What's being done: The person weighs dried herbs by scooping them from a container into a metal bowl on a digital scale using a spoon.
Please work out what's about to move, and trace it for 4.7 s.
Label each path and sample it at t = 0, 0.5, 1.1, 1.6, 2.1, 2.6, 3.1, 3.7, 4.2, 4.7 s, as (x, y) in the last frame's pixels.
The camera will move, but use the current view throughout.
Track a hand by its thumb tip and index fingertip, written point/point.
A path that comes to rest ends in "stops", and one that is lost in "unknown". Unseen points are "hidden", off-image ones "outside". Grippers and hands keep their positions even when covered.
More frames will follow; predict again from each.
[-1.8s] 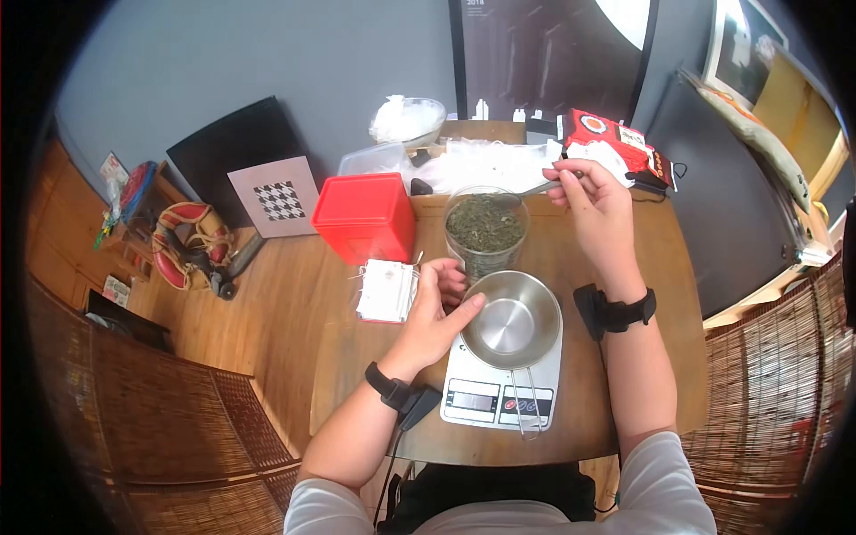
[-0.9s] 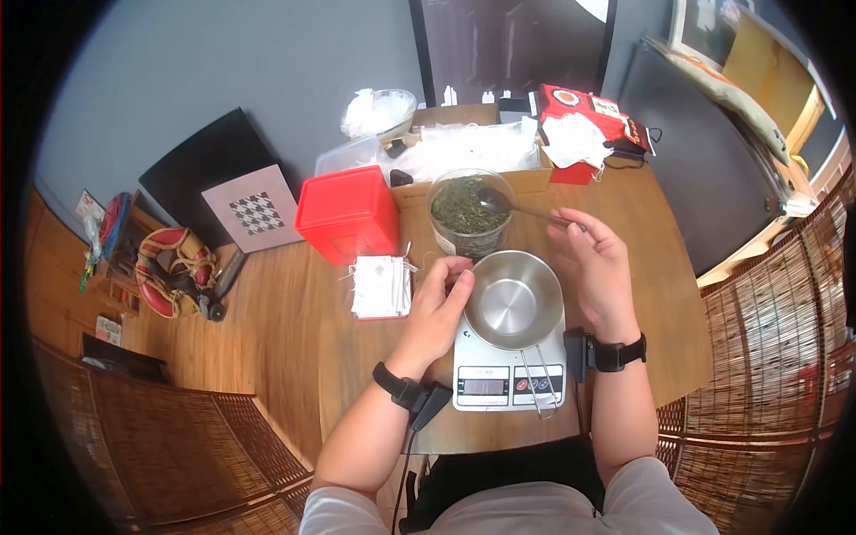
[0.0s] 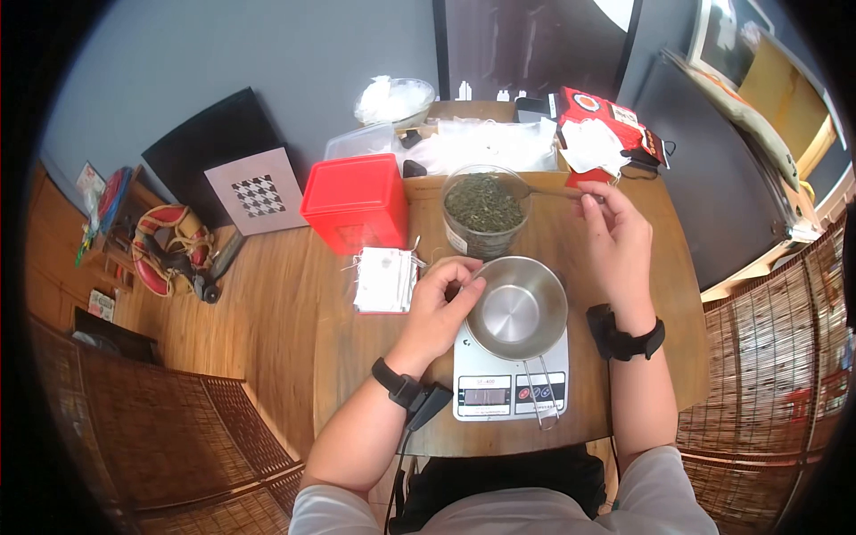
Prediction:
metal spoon: (548, 191) (539, 212) (536, 213) (537, 215) (546, 248) (542, 251) (548, 192) (529, 211) stops
steel bowl with wire handle: (516, 308) (513, 305) (509, 296) stops
left hand: (481, 281)/(473, 289) (475, 278)/(464, 297) (466, 270)/(461, 282) (466, 276)/(464, 282) (459, 270)/(456, 281) stops
right hand: (590, 199)/(584, 187) (566, 204)/(561, 199) (581, 214)/(572, 208) (595, 215)/(585, 209) (595, 227)/(590, 222) (595, 240)/(591, 237) (596, 204)/(594, 195) (560, 206)/(559, 201) (570, 216)/(567, 213) (578, 219)/(572, 216)

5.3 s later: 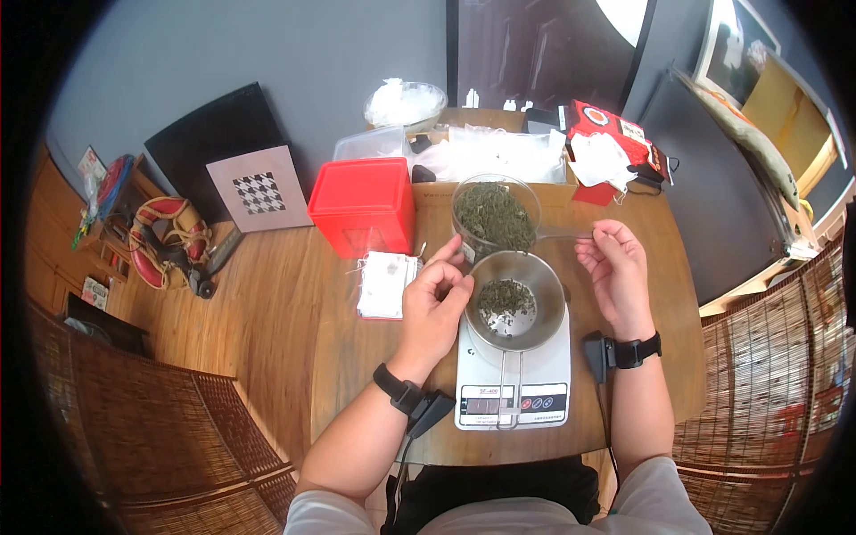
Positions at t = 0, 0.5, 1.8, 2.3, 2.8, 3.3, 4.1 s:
metal spoon: (547, 237) (550, 268) (536, 205) (530, 214) (535, 212) (547, 224) (557, 261)
right hand: (601, 231)/(597, 224) (599, 248)/(596, 244) (578, 193)/(570, 182) (569, 202)/(559, 193) (588, 210)/(578, 200) (606, 222)/(596, 210) (610, 248)/(601, 237)

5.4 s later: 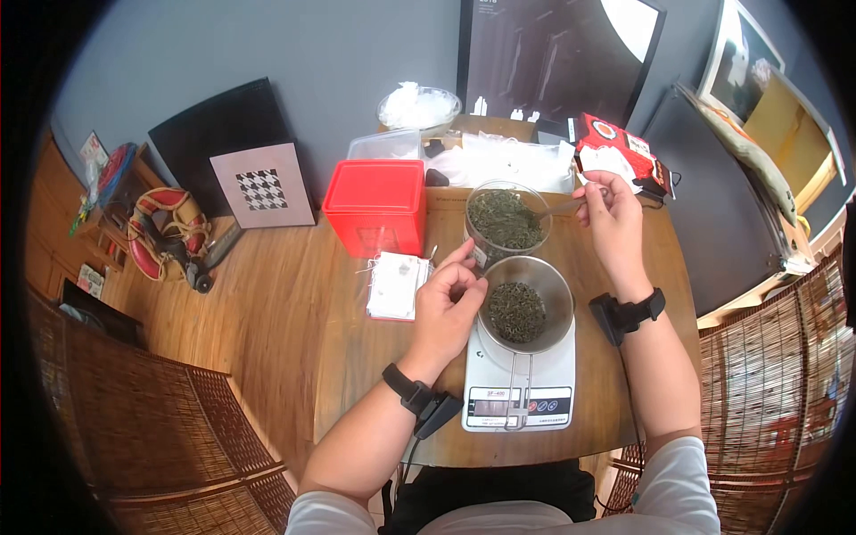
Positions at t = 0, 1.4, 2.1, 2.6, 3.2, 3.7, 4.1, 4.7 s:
metal spoon: (555, 210) (559, 224) (573, 285) (553, 205) (559, 216) (549, 224) (549, 218) (557, 226)
right hand: (590, 185)/(584, 177) (609, 212)/(601, 206) (613, 273)/(609, 263) (585, 220)/(579, 210) (591, 188)/(588, 180) (588, 205)/(586, 201) (595, 206)/(590, 203) (607, 213)/(603, 210)

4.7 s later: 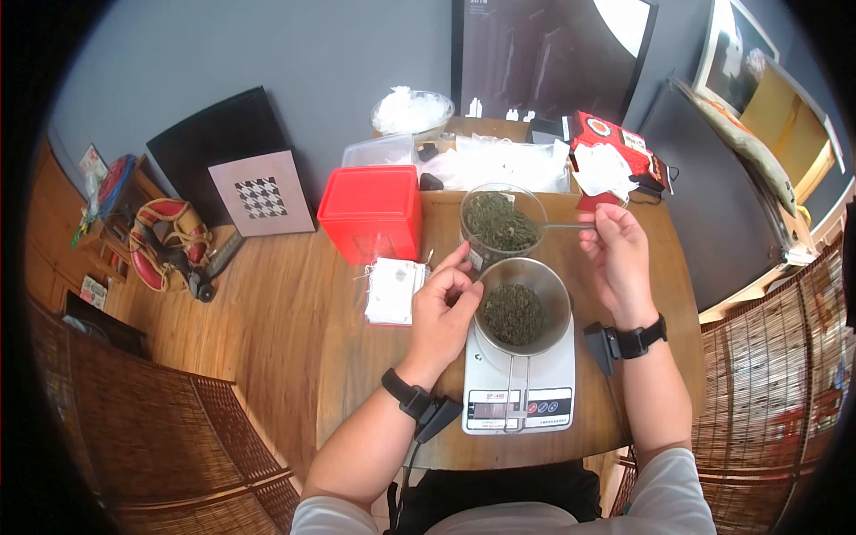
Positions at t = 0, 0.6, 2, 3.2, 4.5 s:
metal spoon: (552, 226) (571, 294) (541, 230) (553, 229) hidden
right hand: (602, 211)/(598, 208) (613, 289)/(614, 279) (564, 212)/(563, 204) (603, 222)/(601, 218) (545, 214)/(527, 194)

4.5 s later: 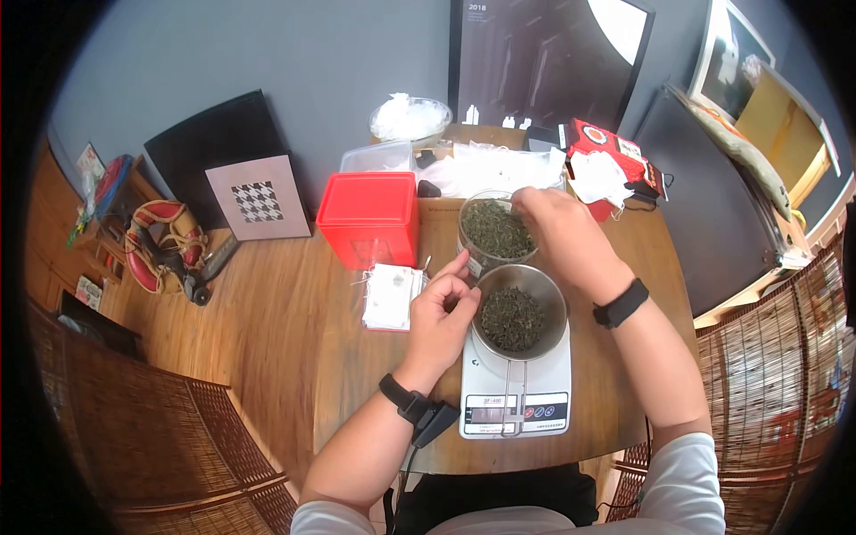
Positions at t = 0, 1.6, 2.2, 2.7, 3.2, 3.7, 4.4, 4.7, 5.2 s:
metal spoon: hidden (545, 219) (545, 219) (559, 252) (567, 304) (554, 326) (530, 223) (540, 210) (538, 213)
right hand: (541, 221)/(524, 201) (581, 197)/(576, 197) (586, 202)/(581, 201) (615, 230)/(607, 226) (615, 317)/(612, 319) (602, 335)/(593, 334) (552, 232)/(539, 214) (555, 185)/(550, 173) (555, 184)/(550, 176)

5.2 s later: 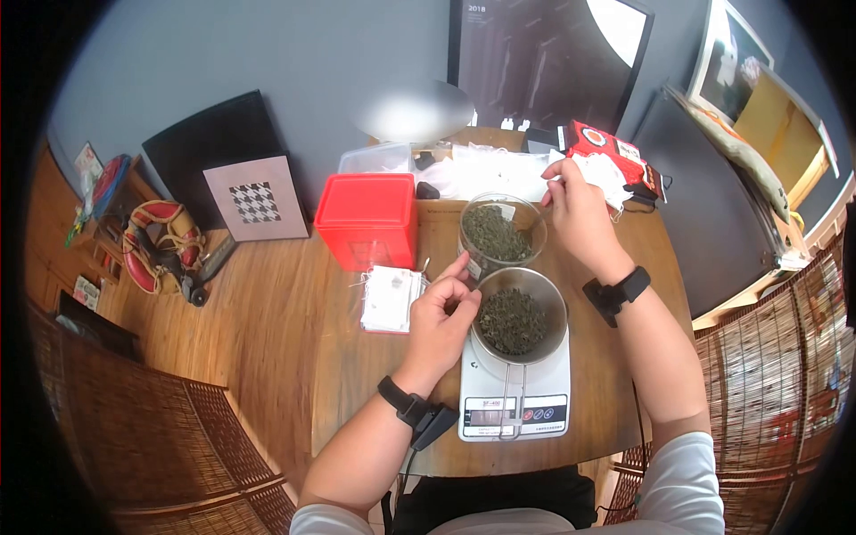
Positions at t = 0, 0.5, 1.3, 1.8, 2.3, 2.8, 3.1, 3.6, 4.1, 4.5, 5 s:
metal spoon: (538, 215) (548, 220) (542, 227) (561, 248) (568, 310) (553, 317) (567, 290) (522, 224) (535, 234) (531, 231) (540, 226)
right hand: (554, 186)/(550, 178) (574, 192)/(570, 189) (586, 210)/(579, 207) (616, 229)/(609, 223) (622, 321)/(615, 323) (606, 311)/(600, 312) (630, 274)/(627, 261) (562, 210)/(557, 205) (564, 215)/(562, 206) (566, 215)/(564, 209) (588, 219)/(585, 213)

